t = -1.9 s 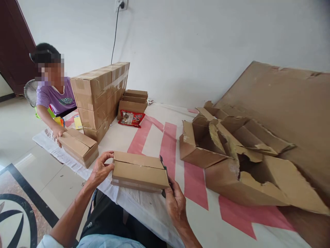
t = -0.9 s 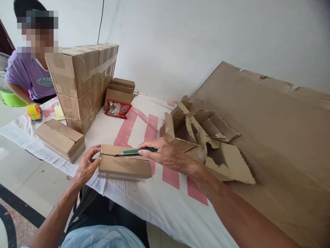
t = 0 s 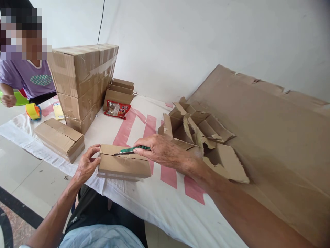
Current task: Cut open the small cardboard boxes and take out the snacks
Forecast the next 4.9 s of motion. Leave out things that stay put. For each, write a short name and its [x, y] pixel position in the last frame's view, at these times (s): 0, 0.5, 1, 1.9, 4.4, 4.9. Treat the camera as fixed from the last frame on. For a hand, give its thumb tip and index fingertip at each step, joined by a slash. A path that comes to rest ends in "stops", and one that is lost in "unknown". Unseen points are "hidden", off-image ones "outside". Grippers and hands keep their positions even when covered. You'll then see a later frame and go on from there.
green utility knife: [133, 149] [134, 150] [135, 151] [139, 150] [139, 144] [139, 144]
small taped cardboard box: [123, 163] [123, 162] [125, 166] [122, 163] [142, 146] [142, 146]
red snack packet: [117, 110] [117, 110] [117, 110] [117, 110] hidden [124, 95]
right hand: [136, 149]/[137, 157] [137, 148]/[139, 156] [137, 148]/[137, 155] [143, 148]/[142, 155] [140, 147]/[138, 142] [139, 148]/[138, 142]

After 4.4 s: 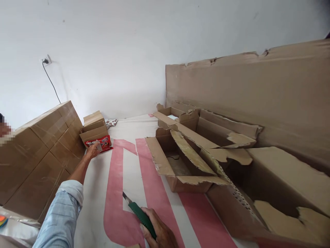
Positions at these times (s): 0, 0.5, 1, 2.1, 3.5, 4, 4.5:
green utility knife: [140, 215] [142, 214] [136, 205] [136, 206] hidden hidden [139, 206]
small torn open cardboard box: [183, 160] [183, 160] [183, 160] [156, 156] [234, 161] stops
torn open cardboard box with wide flap: [271, 196] [271, 196] [271, 196] [271, 196] [238, 181] [248, 195] [262, 190]
right hand: [145, 223]/[139, 211] [145, 223]/[138, 209] [142, 219]/[136, 205] [140, 218]/[134, 205] unknown

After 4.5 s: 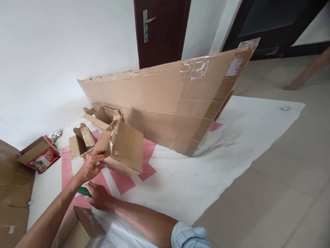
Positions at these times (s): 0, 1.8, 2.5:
green utility knife: [84, 192] [89, 208] [89, 208]
torn open cardboard box with wide flap: [120, 146] [72, 172] [72, 177]
left hand: [109, 164]/[111, 166] [60, 201]/[62, 203] [60, 207]/[61, 209]
right hand: [84, 196]/[83, 190] [59, 200]/[52, 186] [58, 202]/[55, 209]

